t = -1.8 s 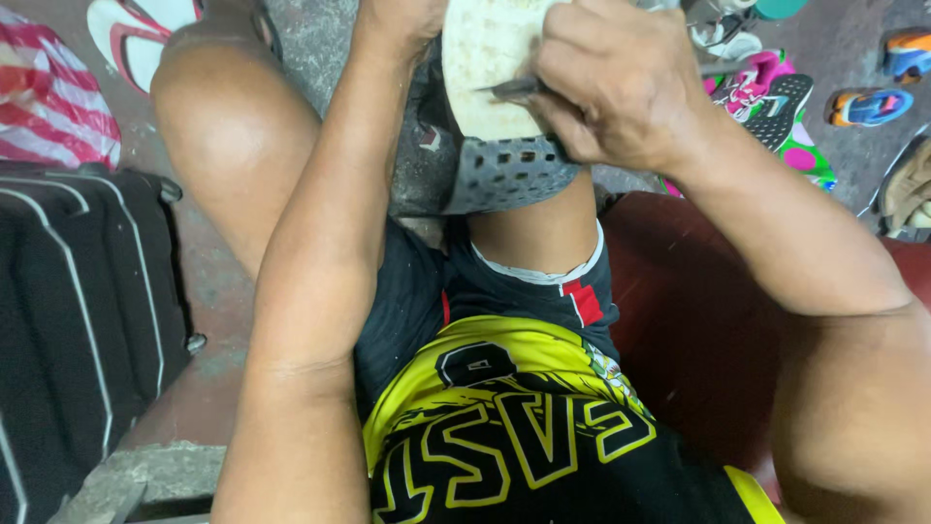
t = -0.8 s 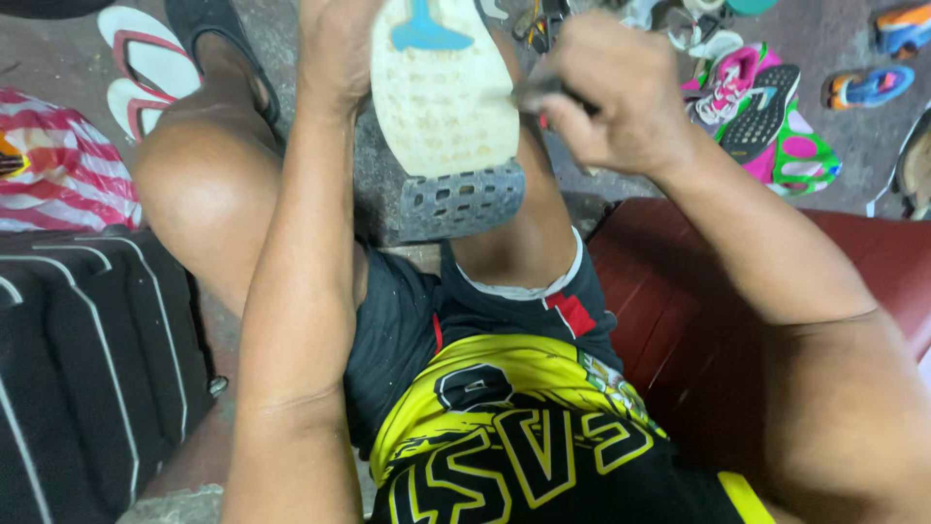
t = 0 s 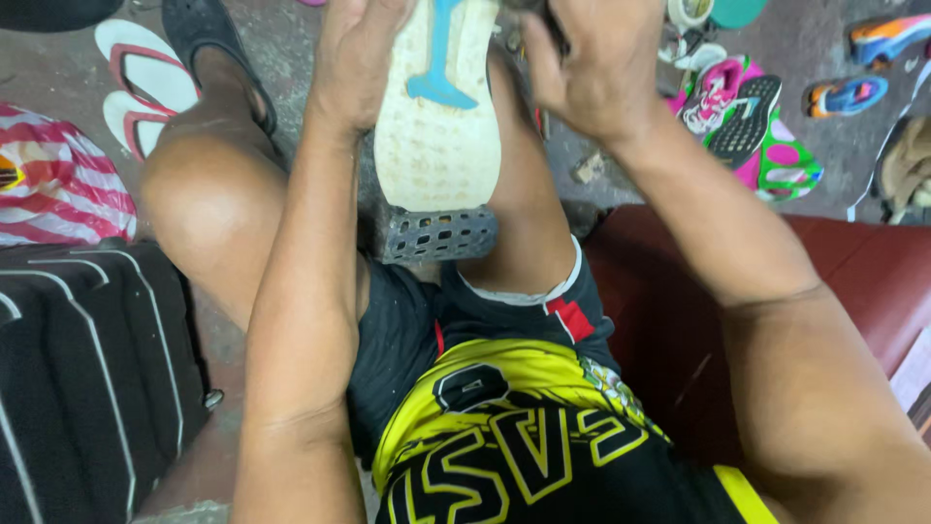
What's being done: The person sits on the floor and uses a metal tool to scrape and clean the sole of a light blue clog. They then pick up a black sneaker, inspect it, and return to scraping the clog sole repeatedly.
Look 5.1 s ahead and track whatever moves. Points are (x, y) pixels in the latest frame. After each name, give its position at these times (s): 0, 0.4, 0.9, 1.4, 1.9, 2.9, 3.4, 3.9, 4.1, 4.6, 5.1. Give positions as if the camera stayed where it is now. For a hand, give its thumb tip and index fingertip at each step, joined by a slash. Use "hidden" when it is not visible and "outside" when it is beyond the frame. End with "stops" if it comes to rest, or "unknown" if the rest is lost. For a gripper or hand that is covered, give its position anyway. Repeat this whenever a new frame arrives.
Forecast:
sneaker with cream and blue sole and peeling grey tread: (439, 90) (388, 57) (181, 8) outside (210, 58) (420, 75) (417, 82) (420, 87) (425, 92) (416, 92) (414, 99)
metal scissors: (550, 22) (607, 75) (614, 111) (374, 175) (367, 103) (631, 45) (525, 3) (504, 62) (507, 35) (488, 100) (478, 58)
left hand: outside outside outside outside (158, 172)/(17, 128) outside outside outside outside outside (377, 3)/(352, 0)
right hand: (534, 34)/(539, 9) outside/(594, 8) outside (297, 73)/(303, 104) (329, 23)/(353, 35) outside (517, 26)/outside (501, 62)/(532, 45) (501, 61)/(527, 41) (476, 108)/(506, 91) (483, 80)/(504, 62)

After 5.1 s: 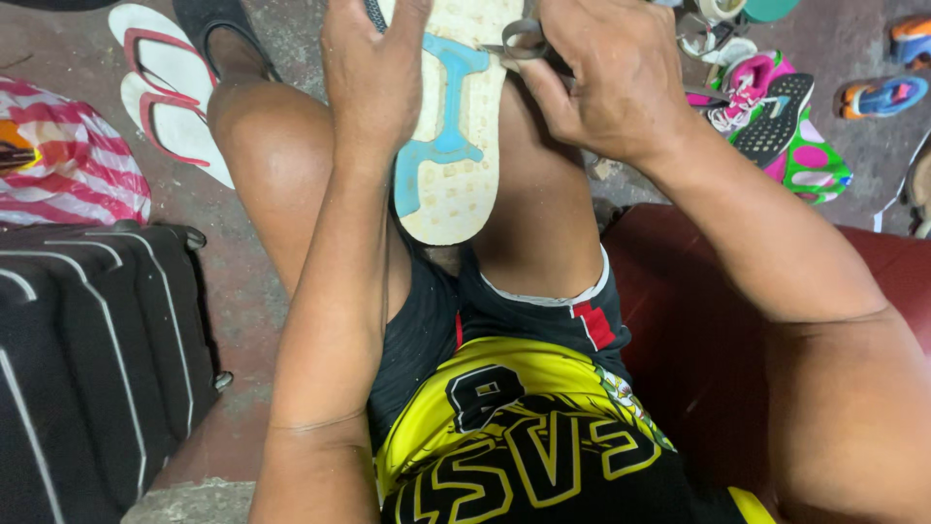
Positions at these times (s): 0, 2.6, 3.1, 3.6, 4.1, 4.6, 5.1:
sneaker with cream and blue sole and peeling grey tread: (452, 87) hidden hidden hidden (314, 79) (239, 127) (322, 109)
metal scissors: (529, 45) (517, 133) (496, 148) (558, 85) (476, 122) (448, 147) (445, 120)
right hand: (533, 70)/(559, 51) (507, 152)/(536, 141) (499, 161)/(518, 155) (554, 105)/(569, 98) (468, 138)/(483, 124) (436, 167)/(448, 150) (438, 138)/(446, 105)

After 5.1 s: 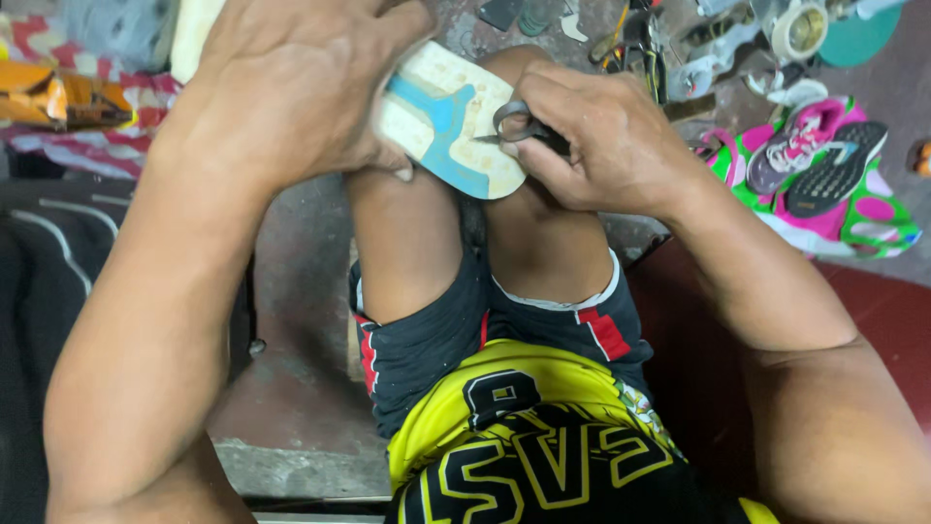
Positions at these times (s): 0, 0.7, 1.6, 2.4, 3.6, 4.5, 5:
sneaker with cream and blue sole and peeling grey tread: (415, 105) (430, 145) (405, 164) stops
metal scissors: (524, 128) (531, 125) (490, 174) (488, 181) (489, 186) (497, 162) (495, 173)
left hand: (399, 159)/(414, 27) (459, 208)/(449, 76) (437, 205)/(401, 105) (440, 205)/(405, 97) (442, 204)/(402, 103) (443, 201)/(401, 105) (444, 196)/(405, 111)
right hand: (514, 144)/(528, 114) (539, 142)/(564, 120) (501, 181)/(507, 162) (500, 179)/(500, 164) (506, 188)/(501, 172) (517, 178)/(515, 158) (513, 187)/(509, 170)

